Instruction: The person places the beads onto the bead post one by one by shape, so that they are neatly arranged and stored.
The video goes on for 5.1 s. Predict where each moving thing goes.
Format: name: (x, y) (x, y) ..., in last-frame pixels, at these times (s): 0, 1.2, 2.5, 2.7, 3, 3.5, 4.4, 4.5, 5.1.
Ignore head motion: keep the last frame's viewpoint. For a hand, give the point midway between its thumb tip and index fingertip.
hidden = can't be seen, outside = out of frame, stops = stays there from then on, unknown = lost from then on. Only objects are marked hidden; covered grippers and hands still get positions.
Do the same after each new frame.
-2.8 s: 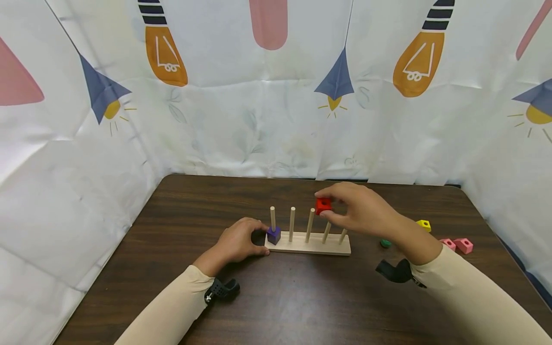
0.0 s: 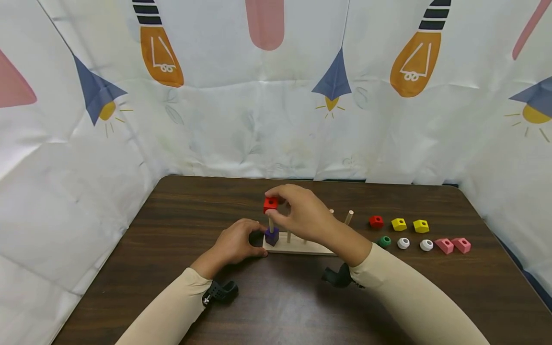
red cube bead: (271, 205) (271, 219) (272, 229) stops
right hand: (257, 208) (267, 207) (281, 241) (288, 250) (305, 257) (343, 254) (380, 245) stops

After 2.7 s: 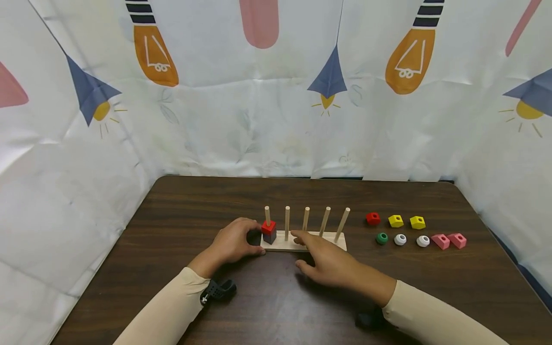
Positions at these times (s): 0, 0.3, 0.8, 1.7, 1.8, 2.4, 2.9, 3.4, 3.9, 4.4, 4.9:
green round bead: (382, 239) (382, 239) (382, 239) (382, 239) (382, 239) (381, 239) (378, 231) (376, 221) (375, 213) (369, 208) (359, 205)
right hand: (285, 248) (303, 255) (340, 251) (377, 242) (377, 242) (376, 243) (374, 235) (373, 225) (371, 218) (365, 213) (355, 210)

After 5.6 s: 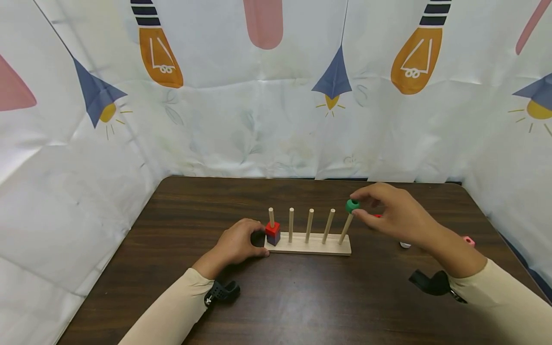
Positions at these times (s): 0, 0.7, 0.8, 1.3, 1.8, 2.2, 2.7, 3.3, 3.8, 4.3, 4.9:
green round bead: (352, 206) (338, 206) (336, 206) (325, 206) (314, 206) (307, 206) (299, 205) (291, 208) (290, 212) (291, 222) (290, 230)
right hand: (348, 210) (333, 210) (331, 210) (319, 210) (309, 210) (300, 210) (290, 208) (281, 212) (281, 214) (288, 210) (286, 223)

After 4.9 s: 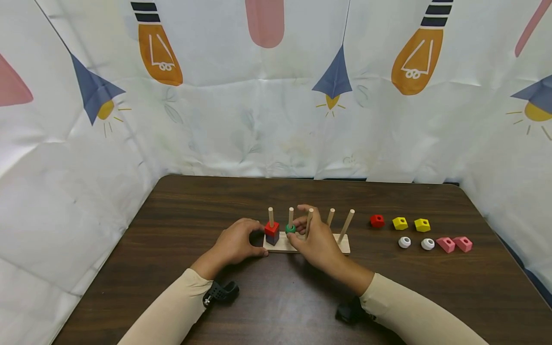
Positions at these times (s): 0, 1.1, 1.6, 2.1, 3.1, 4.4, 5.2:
white round bead: (405, 242) (405, 242) (405, 242) (405, 242) (405, 242) (405, 242) (389, 241)
right hand: (285, 222) (285, 232) (287, 232) (294, 240) (343, 254) (395, 244) (381, 244)

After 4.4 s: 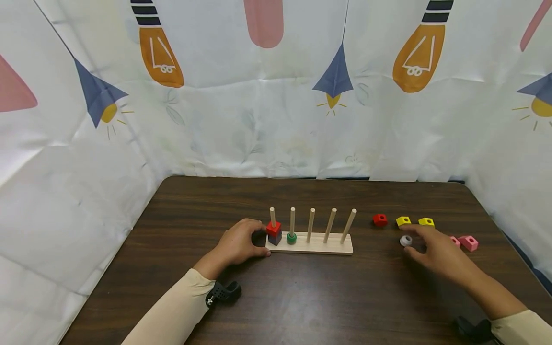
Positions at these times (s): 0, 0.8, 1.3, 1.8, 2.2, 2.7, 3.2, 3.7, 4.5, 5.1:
white round bead: (405, 241) (391, 241) (379, 232) (375, 221) (373, 214) (369, 209) (362, 206) (353, 205) (337, 205) (323, 205)
right hand: (398, 243) (384, 244) (374, 236) (369, 225) (366, 219) (362, 213) (356, 210) (347, 209) (330, 208) (316, 209)

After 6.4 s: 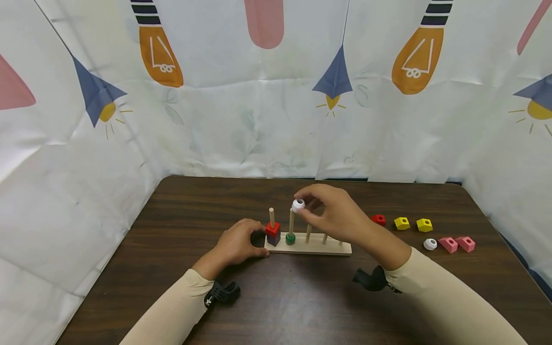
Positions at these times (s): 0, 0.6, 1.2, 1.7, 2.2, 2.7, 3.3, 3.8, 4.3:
white round bead: (298, 206) (292, 210) (291, 213) (291, 221) (291, 229) (291, 233) stops
right hand: (288, 209) (282, 213) (282, 212) (289, 210) (288, 218) (286, 223) (291, 233) (305, 250) (335, 257)

